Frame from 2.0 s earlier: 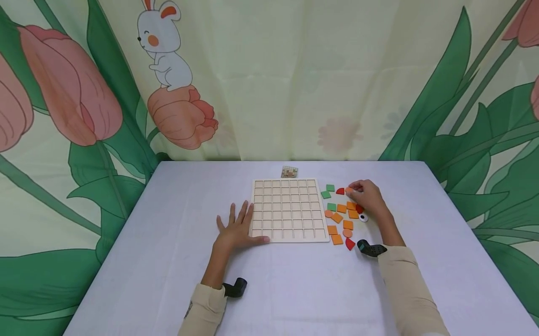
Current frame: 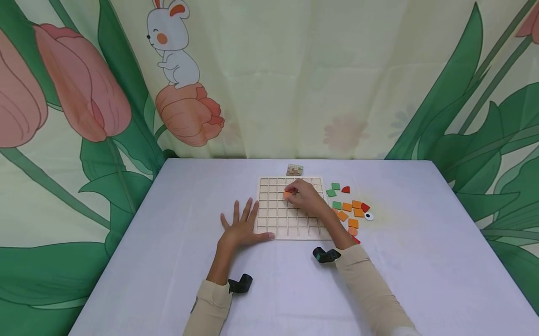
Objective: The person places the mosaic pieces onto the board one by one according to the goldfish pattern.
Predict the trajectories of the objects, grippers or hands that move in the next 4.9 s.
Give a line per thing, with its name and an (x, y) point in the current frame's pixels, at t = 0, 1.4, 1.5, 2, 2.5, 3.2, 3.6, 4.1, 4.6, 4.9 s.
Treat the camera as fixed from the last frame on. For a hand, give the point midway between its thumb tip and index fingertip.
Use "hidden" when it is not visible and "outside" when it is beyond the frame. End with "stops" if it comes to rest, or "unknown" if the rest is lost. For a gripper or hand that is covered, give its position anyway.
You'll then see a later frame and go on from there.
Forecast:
round peach-orange mosaic piece: (287, 195) (263, 196) stops
right hand: (289, 194) (265, 195) (265, 195) (271, 193) (292, 192) (332, 207) (336, 211) stops

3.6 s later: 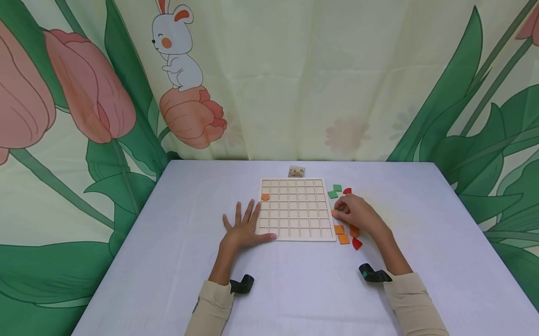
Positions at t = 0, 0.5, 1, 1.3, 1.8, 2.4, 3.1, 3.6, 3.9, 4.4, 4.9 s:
round peach-orange mosaic piece: (335, 213) (335, 212) (336, 212) (336, 210) (330, 209) (302, 214) (271, 213) (264, 211) stops
right hand: (338, 213) (337, 214) (339, 215) (339, 212) (332, 209) (305, 215) (274, 213) (267, 212) (266, 213) (267, 213) (271, 212)

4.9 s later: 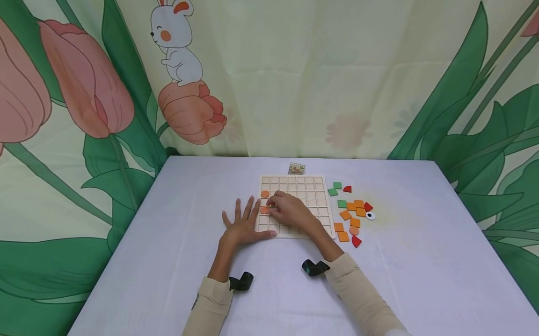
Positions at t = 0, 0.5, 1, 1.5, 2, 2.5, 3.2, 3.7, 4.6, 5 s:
round peach-orange mosaic piece: (354, 231) (354, 231) (354, 231) (354, 231) (354, 231) (355, 228) (353, 226) (344, 222) (294, 217) (280, 217)
right hand: (271, 209) (286, 212) (315, 212) (347, 215) (354, 229) (357, 231) (355, 228) (347, 224) (296, 219) (282, 218)

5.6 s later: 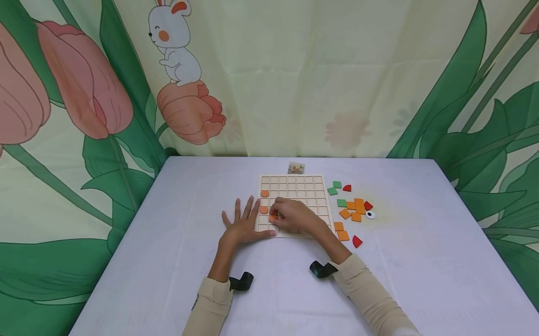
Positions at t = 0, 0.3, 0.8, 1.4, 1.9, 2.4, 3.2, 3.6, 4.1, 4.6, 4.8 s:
red quarter-circle mosaic piece: (347, 189) (347, 189) (347, 189) (347, 189) (347, 189) (347, 189) (347, 189) (348, 191) (346, 190) (328, 188) (317, 189)
right hand: (274, 220) (274, 221) (274, 220) (278, 219) (300, 204) (334, 191) (350, 190) (351, 193) (349, 191) (330, 189) (319, 191)

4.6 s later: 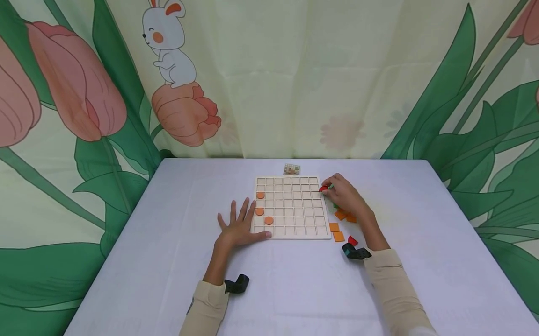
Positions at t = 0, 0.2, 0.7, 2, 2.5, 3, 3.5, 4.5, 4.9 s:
red quarter-circle mosaic piece: (323, 189) (312, 190) (291, 192) (278, 195) stops
right hand: (326, 190) (314, 192) (293, 194) (281, 196) (282, 196) (285, 195) (307, 196) (348, 208) (348, 206)

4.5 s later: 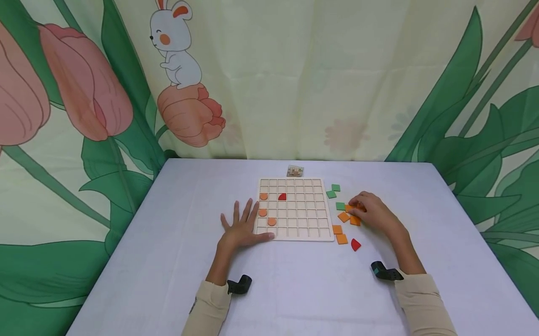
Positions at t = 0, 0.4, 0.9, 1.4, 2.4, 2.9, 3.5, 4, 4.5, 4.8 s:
orange square mosaic piece: (349, 208) (349, 206) (348, 206) (341, 203) (292, 205) (282, 204) stops
right hand: (352, 210) (352, 208) (352, 209) (344, 205) (294, 206) (284, 205) (284, 206) (285, 206) (298, 205) (314, 208)

